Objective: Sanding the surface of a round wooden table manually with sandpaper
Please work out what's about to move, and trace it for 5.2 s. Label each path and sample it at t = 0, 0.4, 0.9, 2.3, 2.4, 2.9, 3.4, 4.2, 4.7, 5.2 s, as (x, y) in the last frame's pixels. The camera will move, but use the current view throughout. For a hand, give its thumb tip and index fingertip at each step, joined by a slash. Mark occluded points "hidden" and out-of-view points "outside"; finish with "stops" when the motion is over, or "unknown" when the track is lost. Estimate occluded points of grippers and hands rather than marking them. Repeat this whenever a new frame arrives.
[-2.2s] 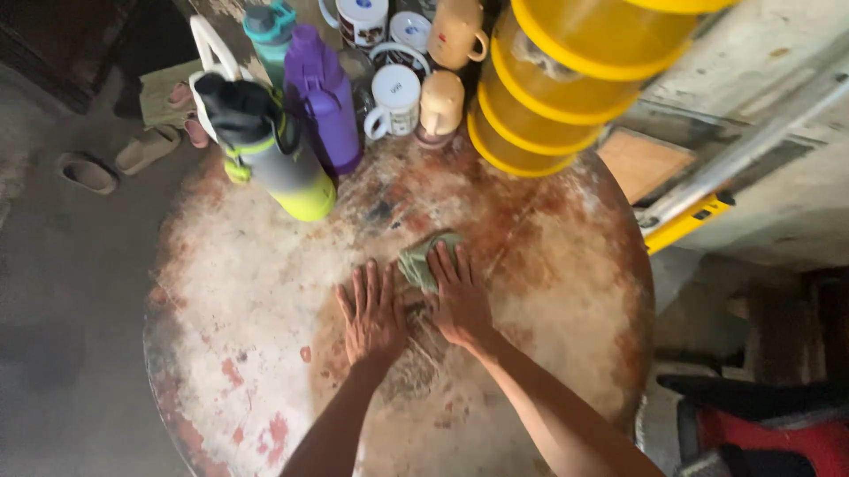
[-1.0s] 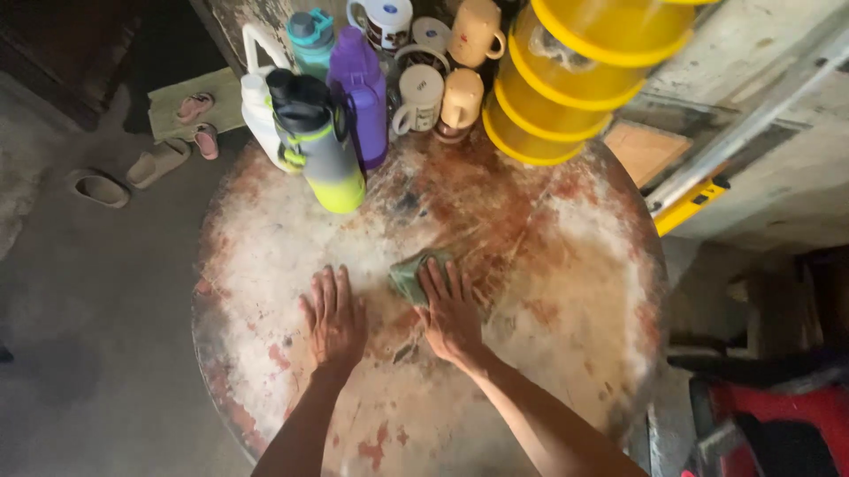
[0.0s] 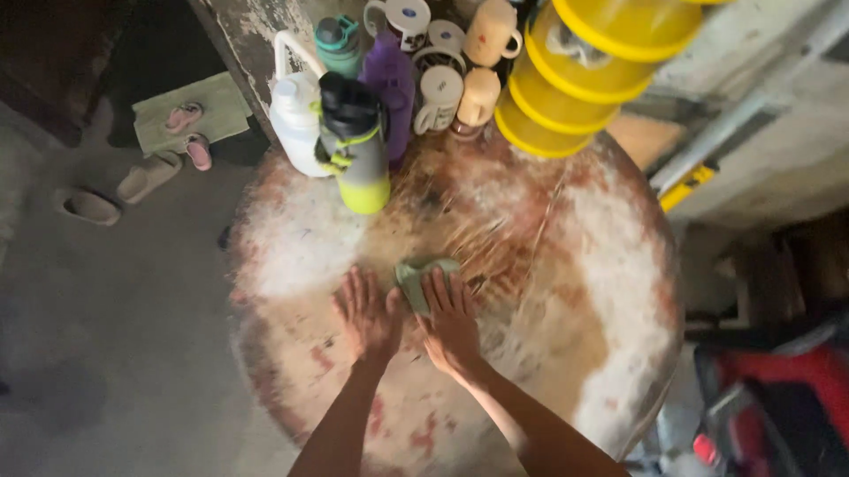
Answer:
folded green sanding cloth: (427, 284) (410, 308) (419, 195) (375, 229) (371, 237) (330, 332) (344, 241) (290, 356) (302, 217) (263, 303)
left hand: (394, 297)/(370, 273) (363, 300)/(348, 266) (364, 296)/(345, 261) (323, 296)/(308, 261) (322, 298)/(308, 263) (318, 279)/(312, 262) (319, 260)/(308, 248) (281, 269)/(281, 249) (269, 237)/(260, 223) (261, 235)/(256, 225)
right hand: (419, 317)/(423, 278) (397, 326)/(414, 288) (397, 213)/(417, 184) (361, 251)/(375, 215) (360, 267)/(371, 229) (304, 366)/(321, 316) (327, 271)/(345, 231) (270, 392)/(286, 342) (283, 246)/(302, 209) (239, 337)/(258, 292)

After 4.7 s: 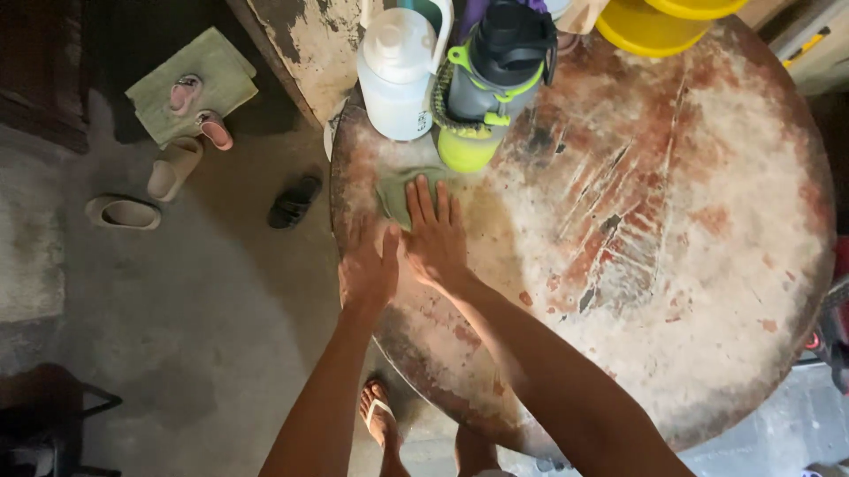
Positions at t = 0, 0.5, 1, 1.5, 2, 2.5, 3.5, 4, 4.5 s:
folded green sanding cloth: (411, 196) (407, 302) (366, 171) (369, 253) (362, 281) (401, 274) (389, 262) (422, 311) (428, 240)
left hand: (396, 231)/(370, 213) (384, 229)/(366, 216) (354, 223)/(336, 207) (328, 217)/(327, 201) (323, 234)/(316, 225) (401, 270)/(365, 238) (364, 248)/(345, 220) (392, 268)/(388, 242) (396, 261)/(395, 237)
right hand: (398, 234)/(410, 188) (393, 342)/(399, 291) (357, 212)/(359, 159) (355, 286)/(356, 238) (351, 311)/(352, 271) (409, 256)/(414, 245) (369, 282)/(380, 241) (387, 327)/(420, 284) (407, 266)/(427, 228)

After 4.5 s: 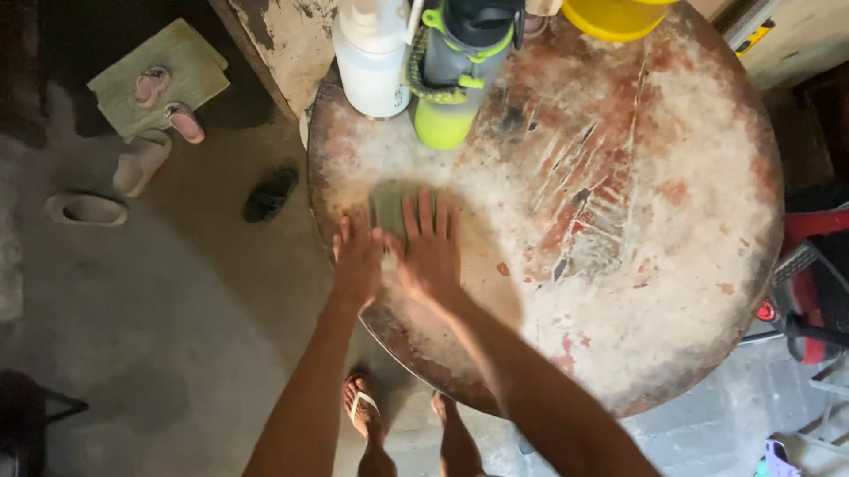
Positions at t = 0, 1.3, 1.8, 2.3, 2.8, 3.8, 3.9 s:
folded green sanding cloth: (407, 212) (473, 373) (469, 227) (481, 258) (514, 343) (540, 333) (547, 356)
left hand: (375, 234)/(374, 212) (395, 258)/(379, 227) (431, 262)/(414, 225) (438, 266)/(415, 231) (472, 268)/(457, 235) (483, 266)/(462, 232) (494, 264)/(469, 230)
right hand: (387, 238)/(406, 201) (458, 399)/(474, 347) (446, 236)/(477, 195) (464, 274)/(487, 233) (500, 349)/(518, 311) (525, 349)/(544, 308) (529, 366)/(552, 327)

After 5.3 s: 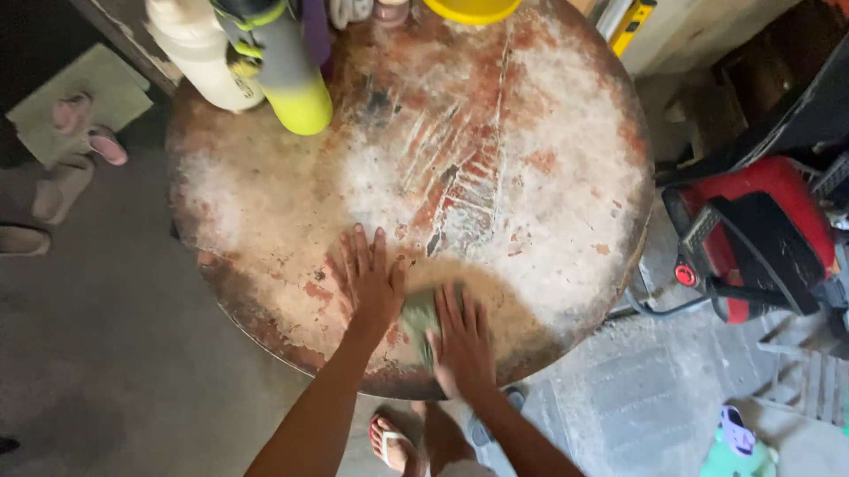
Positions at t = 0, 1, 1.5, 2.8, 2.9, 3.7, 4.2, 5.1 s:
folded green sanding cloth: (436, 321) (413, 144) (467, 342) (454, 139) (472, 184) (479, 155) (445, 47) (453, 99)
left hand: (402, 262)/(380, 231) (398, 267)/(380, 231) (405, 262)/(387, 227) (437, 188)/(415, 162) (437, 189)/(415, 164) (456, 162)/(434, 133) (456, 153)/(434, 121) (453, 166)/(432, 141)
right hand: (428, 330)/(438, 290) (404, 159)/(411, 127) (461, 354)/(471, 314) (449, 150)/(458, 117) (465, 195)/(475, 161) (463, 169)/(477, 136) (428, 45)/(439, 20) (445, 114)/(449, 78)

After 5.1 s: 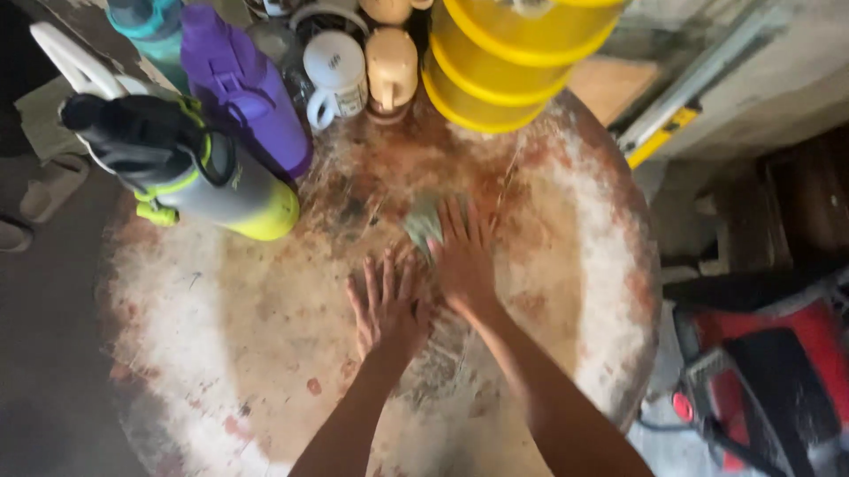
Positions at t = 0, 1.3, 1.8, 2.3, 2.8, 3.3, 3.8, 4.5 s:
folded green sanding cloth: (439, 225) (469, 379) outside (481, 416) (501, 435) (522, 415) (520, 243) (561, 425)
left hand: (427, 298)/(410, 261) (426, 312)/(415, 276) (444, 398)/(426, 357) (442, 395)/(425, 353) (443, 397)/(428, 354) (474, 364)/(457, 322) (479, 341)/(459, 300) (510, 337)/(493, 299)
right hand: (427, 240)/(438, 202) (459, 395)/(477, 354) outside/(479, 466) (464, 426)/(487, 389) (484, 448)/(505, 411) (510, 428)/(529, 391) (503, 253)/(522, 219) (546, 433)/(565, 398)

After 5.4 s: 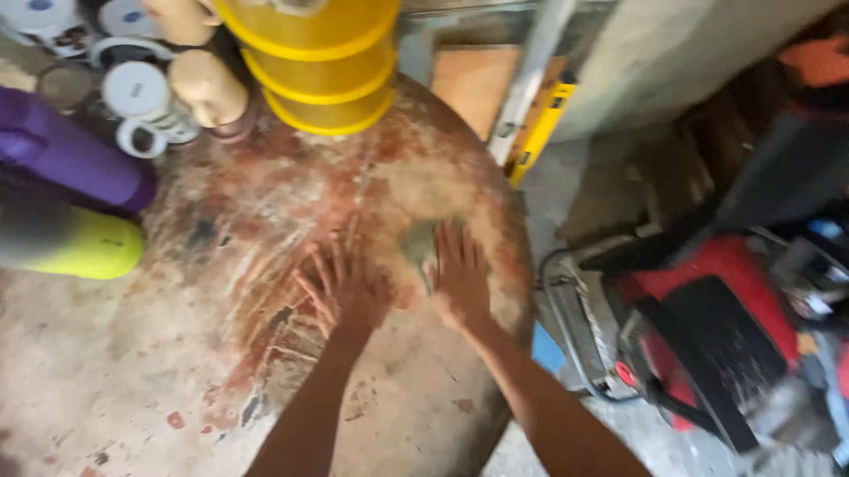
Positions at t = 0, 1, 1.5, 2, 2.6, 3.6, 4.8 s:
folded green sanding cloth: (438, 249) (460, 165) (497, 348) (485, 214) (465, 227) (392, 217) (421, 218)
left hand: (381, 278)/(360, 236) (427, 250)/(407, 211) (430, 250)/(409, 218) (428, 251)/(406, 212) (427, 249)/(404, 212) (342, 211)/(306, 190) (312, 223)/(283, 197)
right hand: (427, 263)/(437, 229) (449, 174)/(463, 141) (484, 359)/(501, 317) (477, 222)/(492, 190) (450, 247)/(462, 207) (389, 230)/(384, 193) (416, 248)/(413, 213)

